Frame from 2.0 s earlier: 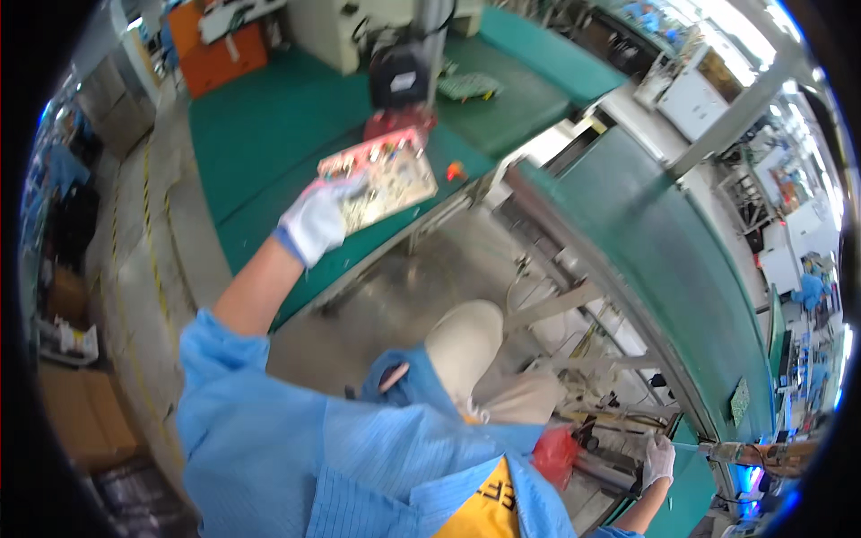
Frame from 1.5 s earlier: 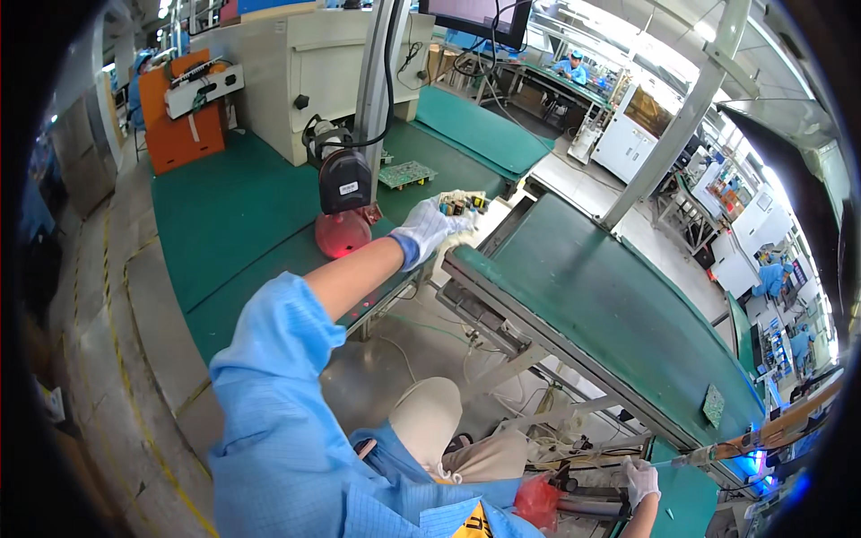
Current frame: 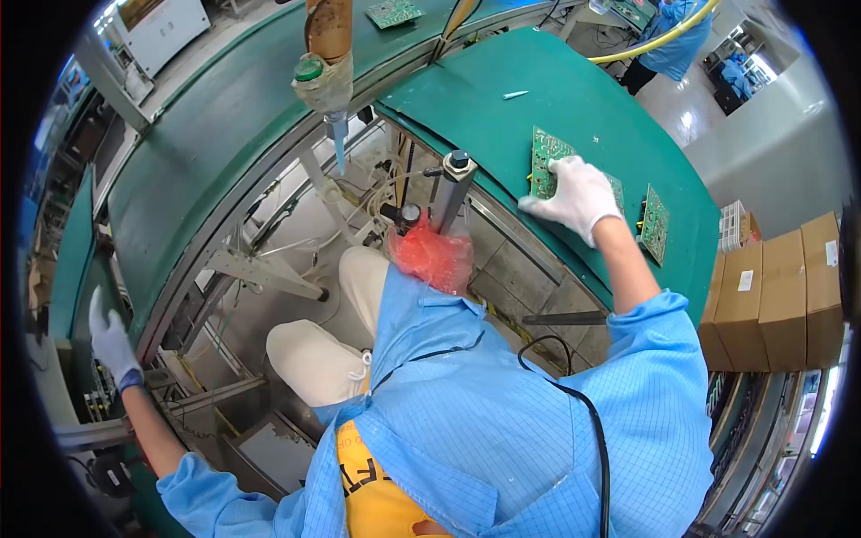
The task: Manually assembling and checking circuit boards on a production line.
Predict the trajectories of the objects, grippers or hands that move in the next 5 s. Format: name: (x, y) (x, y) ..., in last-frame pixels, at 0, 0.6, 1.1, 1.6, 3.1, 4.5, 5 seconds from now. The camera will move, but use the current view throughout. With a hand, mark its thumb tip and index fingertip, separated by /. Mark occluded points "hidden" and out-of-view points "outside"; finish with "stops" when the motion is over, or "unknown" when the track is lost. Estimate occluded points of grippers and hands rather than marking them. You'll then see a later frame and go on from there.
cream and green circuit board: (552, 164) (574, 106) (516, 137) (349, 339) outside (104, 336) hidden
left hand: (108, 313)/(98, 287) (258, 304)/(269, 279) (451, 263)/(427, 212) (321, 387)/(310, 324) (180, 527)/(165, 499) (123, 331)/(110, 315) (362, 431)/(356, 414)
right hand: (531, 199)/(561, 172) (604, 82)/(600, 90) (550, 98)/(527, 99) (472, 120)/(472, 84) (473, 107)/(489, 122) (497, 103)/(512, 114) (476, 110)/(492, 118)

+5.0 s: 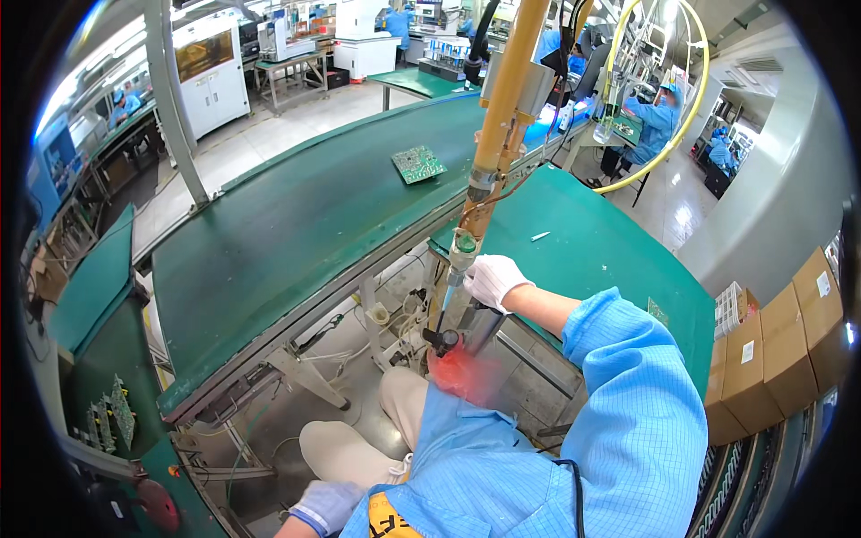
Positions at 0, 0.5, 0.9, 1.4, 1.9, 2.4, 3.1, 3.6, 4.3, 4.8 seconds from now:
cream and green circuit board: (418, 164) (418, 164) (418, 164) (418, 164) (418, 164) (418, 164) (418, 164) (418, 164) (418, 164) (400, 172)
left hand: (363, 510)/(358, 498) (352, 495)/(346, 475) (348, 492)/(343, 476) (342, 489)/(337, 476) (341, 491)/(340, 477) (345, 487)/(337, 485) (342, 487)/(335, 482) (338, 484)/(330, 480) (351, 246)/(350, 229) (412, 192)/(394, 156)
right hand: (463, 280)/(475, 284) (459, 295)/(462, 255) (457, 290)/(464, 260) (460, 286)/(467, 265) (621, 149)/(618, 155) (477, 274)/(482, 272) (464, 277)/(467, 275) (456, 269)/(470, 280) (445, 285)/(455, 289) (451, 287)/(455, 290)

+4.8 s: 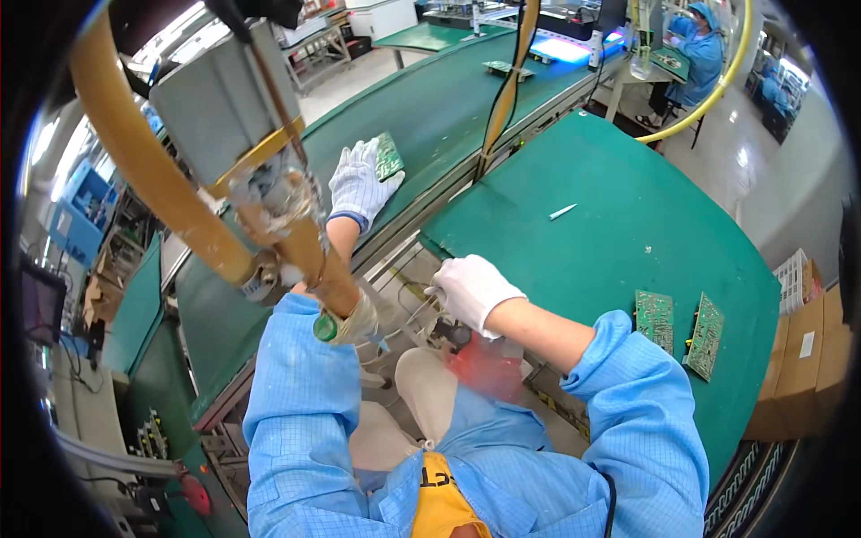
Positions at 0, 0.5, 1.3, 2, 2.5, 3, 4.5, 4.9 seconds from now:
cream and green circuit board: (382, 157) (297, 191) (237, 357) (322, 420) (321, 457) (311, 462) (214, 516) (200, 516)
left hand: (399, 177)/(373, 140) (273, 195)/(289, 183) (237, 380)/(242, 349) (299, 427)/(313, 404) (297, 459)/(311, 436) (290, 475)/(307, 486) (221, 519)/(224, 507) (200, 524)/(198, 515)
right hand: (442, 290)/(450, 292) (436, 289)/(447, 291) (456, 282)/(470, 277) (445, 281)/(462, 280) (454, 281)/(463, 279) (455, 283)/(468, 280) (481, 256)/(498, 248) (482, 250)/(496, 243)

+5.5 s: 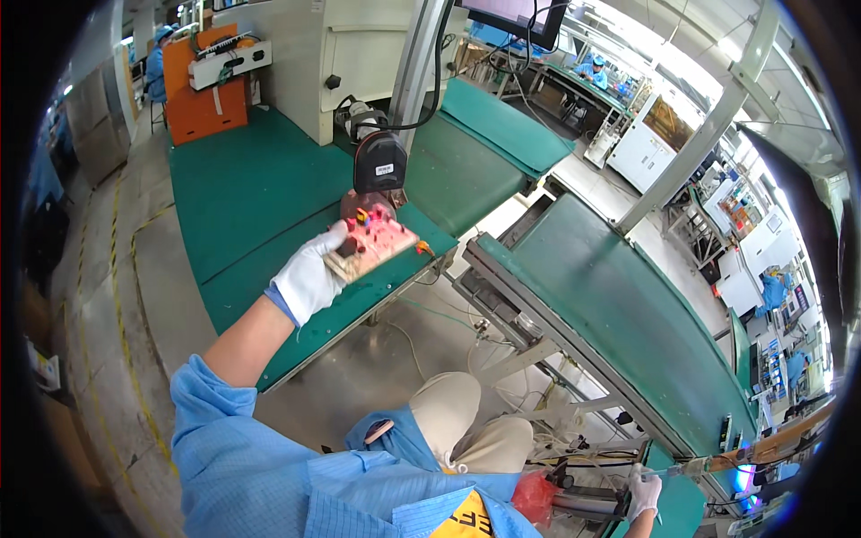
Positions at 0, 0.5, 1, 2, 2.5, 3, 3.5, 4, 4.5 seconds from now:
cream and green circuit board: (369, 242) (463, 354) (555, 424) (588, 447) (586, 447) (574, 442) (574, 449) (565, 446) (557, 449)
hanging glue dispenser with blue nozzle: (733, 459) (749, 450) (741, 415) (704, 401) (704, 401) (711, 405) (711, 409) stops
left hand: (344, 225)/(363, 222) (460, 352)/(478, 335) (548, 418)/(562, 398) (594, 449)/(595, 433) (597, 452)/(598, 431) (578, 442)/(584, 429) (589, 441)/(594, 428) (565, 443)/(581, 426) (547, 448)/(578, 426)
right hand: (638, 467)/(638, 470) (738, 445)/(734, 417) (721, 399)/(712, 377) (715, 411)/(703, 371) (716, 412)/(705, 375) (724, 407)/(701, 380) (703, 422)/(702, 397) (713, 412)/(708, 383) (714, 417)/(700, 390)

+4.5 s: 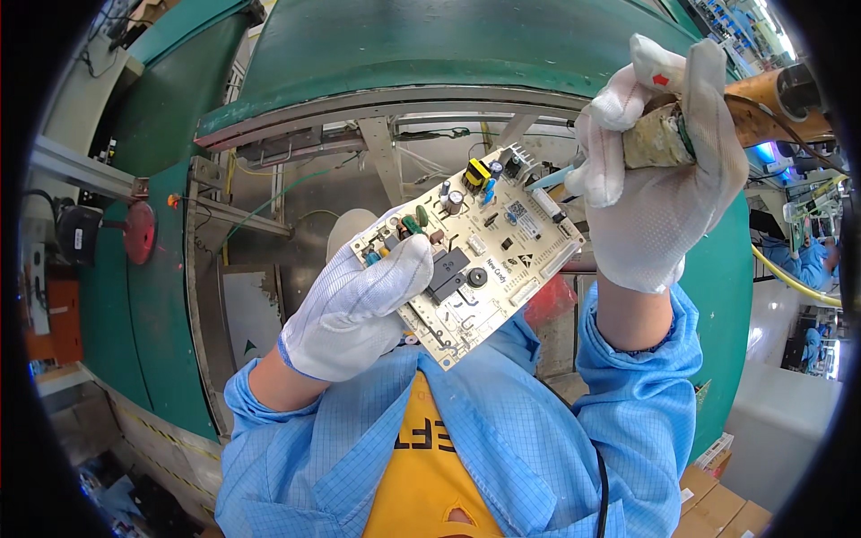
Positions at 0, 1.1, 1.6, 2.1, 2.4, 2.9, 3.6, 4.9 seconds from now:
cream and green circuit board: (470, 256) (447, 238) (430, 219) (182, 52) (177, 94) (223, 72) stops
cream and green circuit board: hidden hidden hidden hidden (674, 392) (694, 360) (687, 328) (583, 351)
hanging glue dispenser with blue nozzle: (737, 118) (747, 135) (743, 117) (784, 204) (694, 113) (694, 113) (694, 113) (777, 198)
left hand: (426, 294)/(439, 234) (367, 217)/(418, 204) (373, 252)/(386, 203) (184, 74)/(164, 62) (175, 102)/(166, 97) (294, 7)/outside (596, 355)/(612, 304) (594, 379)/(563, 336)
right hand: (728, 108)/(636, 38) (732, 115)/(627, 39) (771, 121)/(682, 23) (735, 238)/(743, 206) (691, 338)/(709, 331) (665, 374)/(690, 355) (734, 327)/(733, 311) (782, 211)/(776, 184)

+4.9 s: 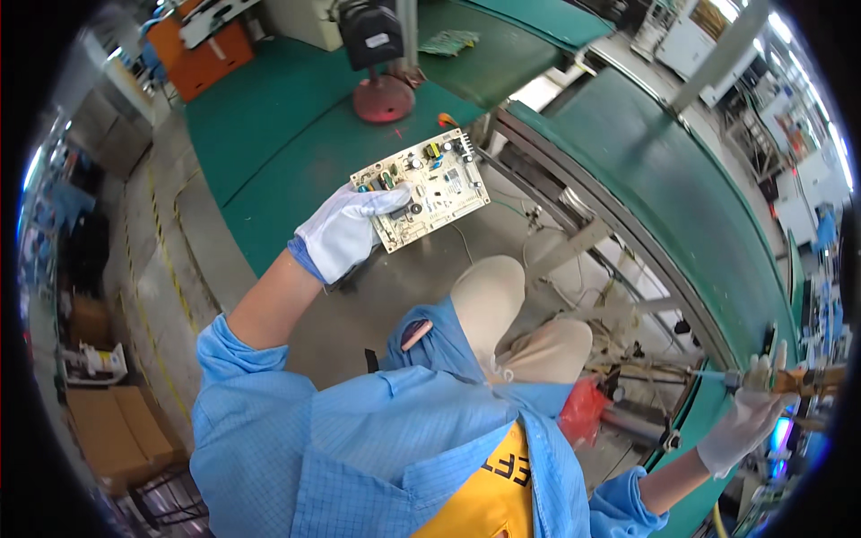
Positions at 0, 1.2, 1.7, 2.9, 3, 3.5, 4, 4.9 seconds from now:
cream and green circuit board: (421, 190) (405, 131) (416, 148) (497, 64) (495, 72) (415, 149) (422, 155) (394, 133)
hanging glue dispenser with blue nozzle: (787, 382) (817, 362) (822, 337) (820, 336) (817, 346) stops
left hand: (404, 189)/(422, 176) (374, 126)/(383, 122) (400, 131)/(419, 124) (498, 57)/(503, 56) (497, 69)/(508, 69) (408, 157)/(421, 144) (413, 158)/(431, 142) (376, 134)/(390, 127)
right hand: (787, 406)/(793, 357) (806, 350)/(798, 317) (806, 328)/(810, 298) (802, 342)/(793, 284) (780, 340)/(769, 294) (625, 302)/(613, 303) (559, 295)/(553, 297) (432, 124)/(424, 130)

